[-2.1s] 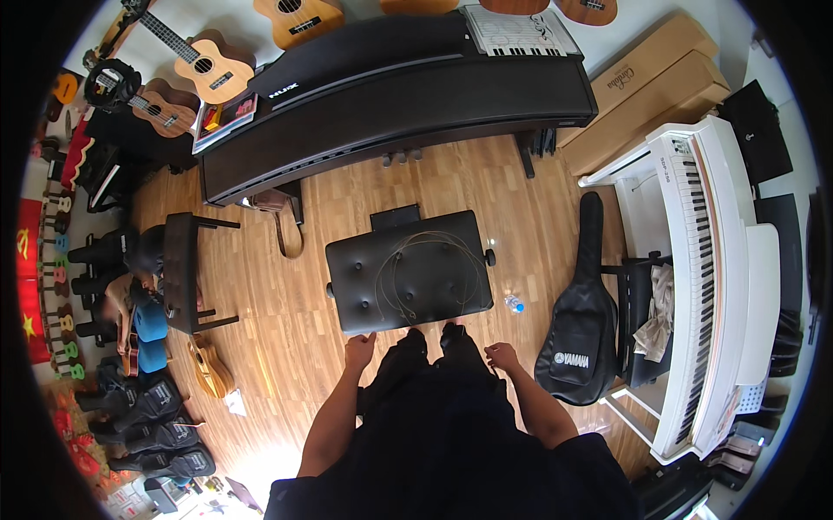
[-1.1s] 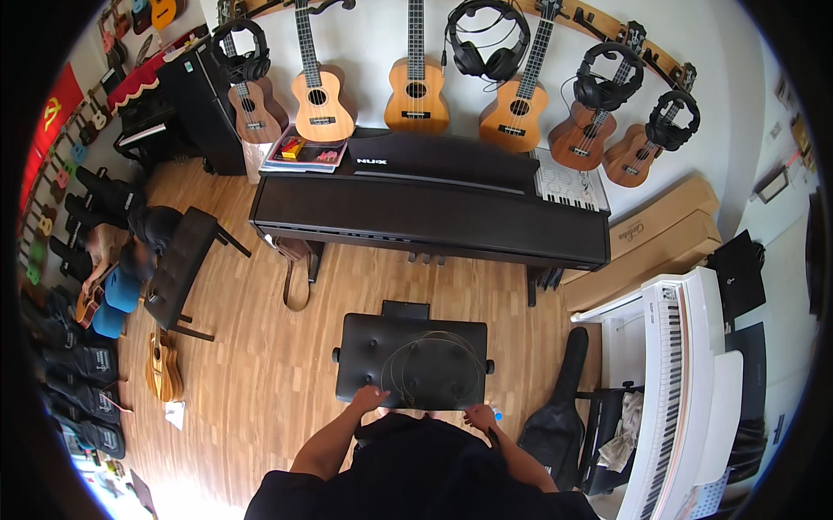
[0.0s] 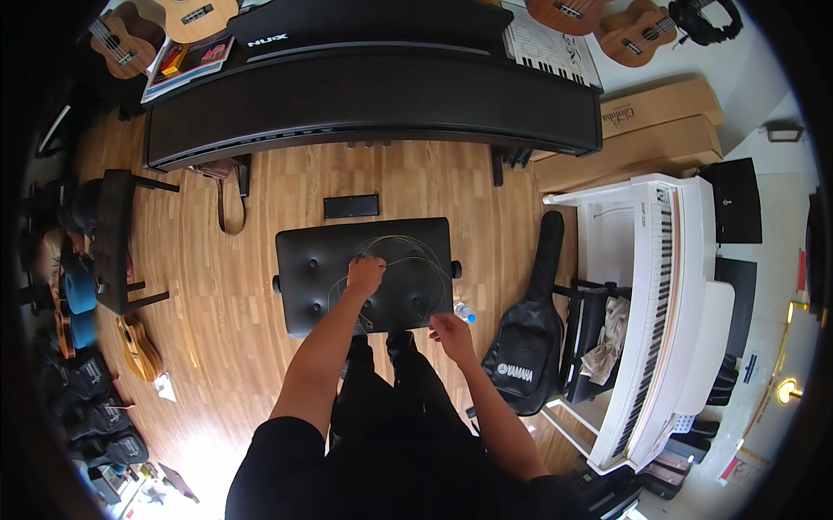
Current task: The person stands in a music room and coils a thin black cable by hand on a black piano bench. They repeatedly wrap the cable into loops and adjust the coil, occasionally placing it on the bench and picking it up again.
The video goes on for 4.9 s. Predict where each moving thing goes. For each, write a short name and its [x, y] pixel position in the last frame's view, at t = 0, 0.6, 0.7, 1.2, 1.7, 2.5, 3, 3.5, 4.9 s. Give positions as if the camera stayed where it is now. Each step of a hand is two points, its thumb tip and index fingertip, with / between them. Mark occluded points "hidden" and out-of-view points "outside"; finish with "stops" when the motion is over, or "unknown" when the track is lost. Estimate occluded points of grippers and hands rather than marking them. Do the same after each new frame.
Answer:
thin bronze guitar string: [380, 265] [407, 306] [409, 305] [416, 308] [420, 324] [314, 183] [307, 291] [352, 371] [397, 396]
left hand: [382, 271]/[383, 265] [389, 319]/[390, 313] [388, 320]/[389, 314] [377, 323]/[376, 317] [356, 337]/[355, 333] [286, 312]/[288, 285] [214, 302]/[204, 275] [321, 444]/[334, 377] [356, 428]/[361, 411]
right hand: [433, 319]/[432, 319] [422, 305]/[428, 290] [425, 305]/[430, 295] [456, 297]/[458, 296] [478, 298]/[482, 298] [375, 313]/[359, 314] [432, 285]/[414, 281] [380, 361]/[379, 367] [441, 332]/[422, 302]

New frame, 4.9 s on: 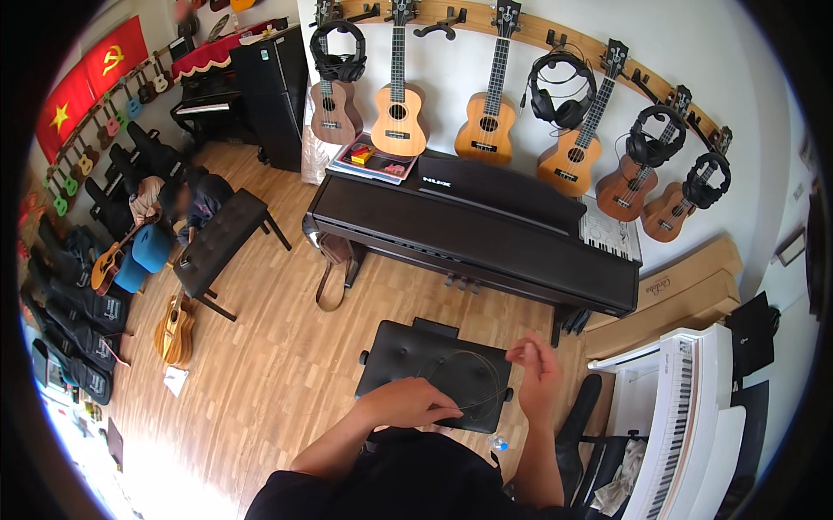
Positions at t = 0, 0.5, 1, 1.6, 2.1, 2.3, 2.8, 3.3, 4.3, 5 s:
thin bronze guitar string: [492, 390] [468, 392] [485, 373] [466, 401] [495, 383] [496, 371] [464, 395] [460, 357] hidden [417, 357]
left hand: [454, 411]/[453, 410] [445, 381]/[450, 375] [476, 387]/[481, 378] [455, 405]/[456, 400] [474, 375]/[481, 371] [481, 387]/[488, 384] [454, 393]/[454, 388] [458, 368]/[465, 359] [393, 368]/[391, 356] [428, 376]/[425, 340]
right hand: [530, 347]/[523, 335] [489, 403]/[467, 416] [517, 360]/[504, 343] [469, 397]/[457, 412] [525, 384]/[507, 395] [514, 371]/[502, 358] [470, 399]/[458, 405] [483, 352]/[464, 350] [397, 325]/[383, 338] [442, 347]/[427, 354]

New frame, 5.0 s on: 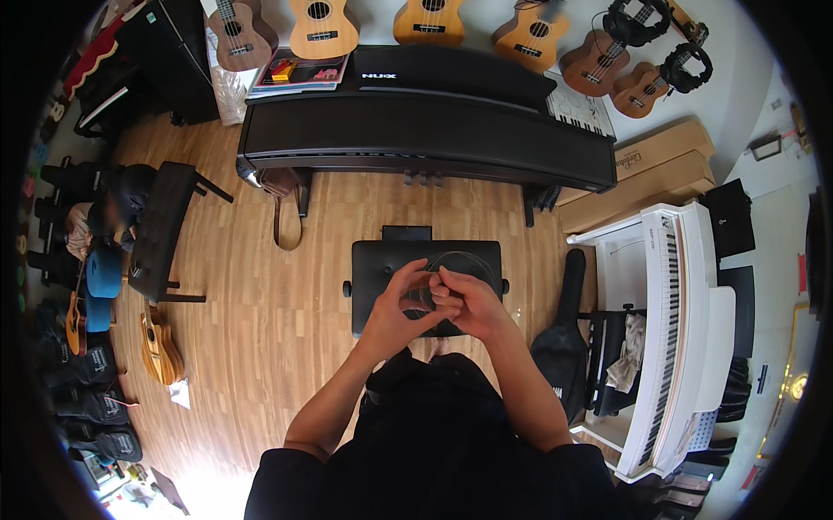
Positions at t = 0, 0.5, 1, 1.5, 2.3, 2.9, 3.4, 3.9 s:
thin bronze guitar string: [424, 289] [478, 299] [512, 301] [490, 302] [475, 294] [483, 302] [489, 305] [482, 308]
left hand: [446, 309]/[428, 266] [484, 318]/[479, 279] [509, 316]/[507, 284] [491, 312]/[482, 290] [451, 318]/[455, 313] [439, 291]/[437, 281] [449, 302]/[456, 298] [465, 311]/[467, 299]
right hand: [448, 268]/[433, 282] [493, 290]/[479, 302] [526, 297]/[511, 296] [511, 301]/[498, 296] [501, 287]/[486, 288] [500, 298]/[491, 299] [508, 301]/[499, 302] [498, 305]/[489, 305]

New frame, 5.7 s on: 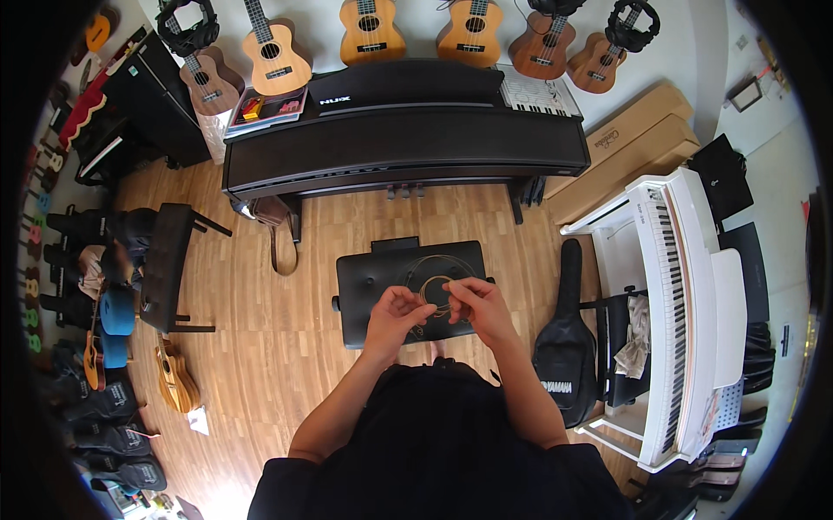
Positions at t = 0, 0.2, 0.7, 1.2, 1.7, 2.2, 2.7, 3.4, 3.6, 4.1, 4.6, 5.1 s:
thin bronze guitar string: [437, 294] [433, 297] [434, 295] [430, 301] [441, 294] [441, 295] [434, 286] [412, 304] [369, 305] [366, 292] stops
left hand: [428, 305]/[422, 298] [431, 310]/[421, 303] [432, 308]/[421, 304] [435, 310]/[424, 311] [436, 311]/[436, 303] [440, 317]/[441, 305] [416, 299]/[420, 288] [393, 306]/[398, 302] [360, 311]/[364, 310] [364, 301]/[365, 301] [391, 300]/[388, 304] [410, 294]/[405, 294]
right hand: [455, 286]/[446, 288] [450, 288]/[442, 289] [445, 288]/[444, 285] [445, 293]/[449, 290] [458, 287]/[455, 287] [455, 288]/[451, 287] [449, 290]/[444, 289] [431, 308]/[429, 302] [433, 344]/[435, 336] [462, 418]/[464, 416] [469, 375]/[470, 375] [508, 370]/[507, 372]

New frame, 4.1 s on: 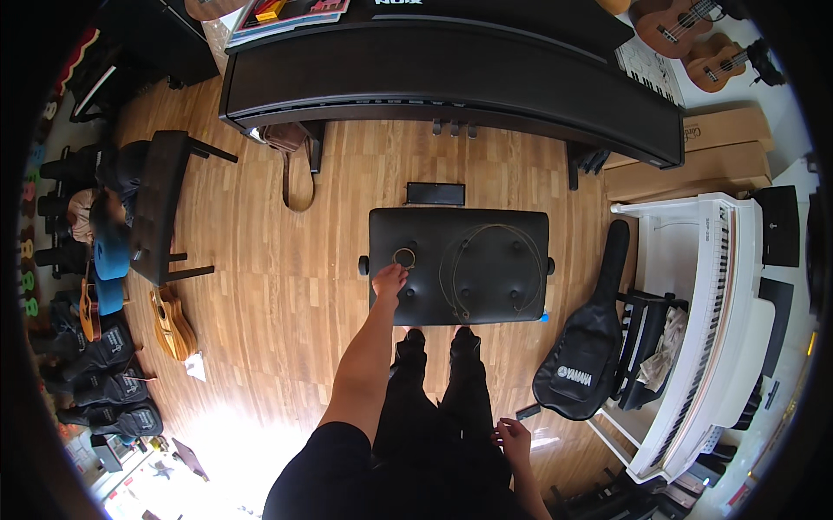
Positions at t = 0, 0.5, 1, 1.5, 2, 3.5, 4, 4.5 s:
thin bronze guitar string: [440, 266] [440, 266] [459, 262] [458, 264] [457, 268] [567, 285] [530, 304] [743, 229]
left hand: [398, 265]/[397, 265] [433, 271]/[427, 274] [456, 265]/[449, 264] [449, 265]/[444, 261] [450, 264]/[443, 264] [362, 211]/[385, 208] [193, 205]/[211, 193] [539, 341]/[646, 359]
right hand: [498, 423]/[499, 419] [516, 379]/[515, 376] [553, 374]/[550, 374] [553, 371]/[549, 371] [550, 371]/[547, 372] [591, 309]/[579, 314] [617, 308]/[606, 315] [627, 293]/[616, 271]

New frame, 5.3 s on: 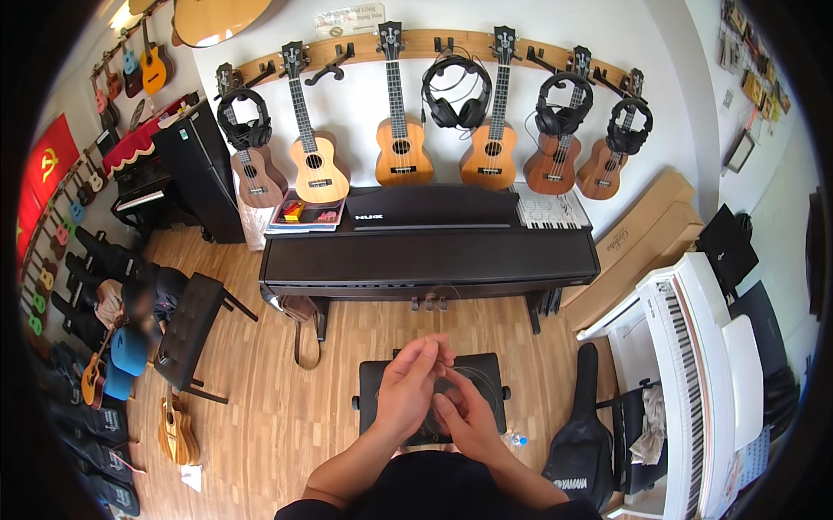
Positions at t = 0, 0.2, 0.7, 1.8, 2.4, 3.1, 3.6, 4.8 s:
thin bronze guitar string: [441, 292] [433, 364] [443, 374] [457, 364] [445, 377] [433, 397] [434, 379] [422, 408]
left hand: [427, 345]/[443, 342] [395, 350]/[399, 345] [426, 386]/[428, 375] [439, 377]/[443, 370] [421, 380]/[428, 375] [420, 396]/[423, 395] [444, 401]/[446, 394] [416, 396]/[420, 394]
right hand: [442, 399]/[440, 377] [461, 391]/[449, 393] [457, 377]/[460, 400] [484, 331]/[469, 320] [462, 392]/[449, 407] [442, 403]/[435, 416] [444, 366]/[435, 354] [433, 400]/[423, 412]

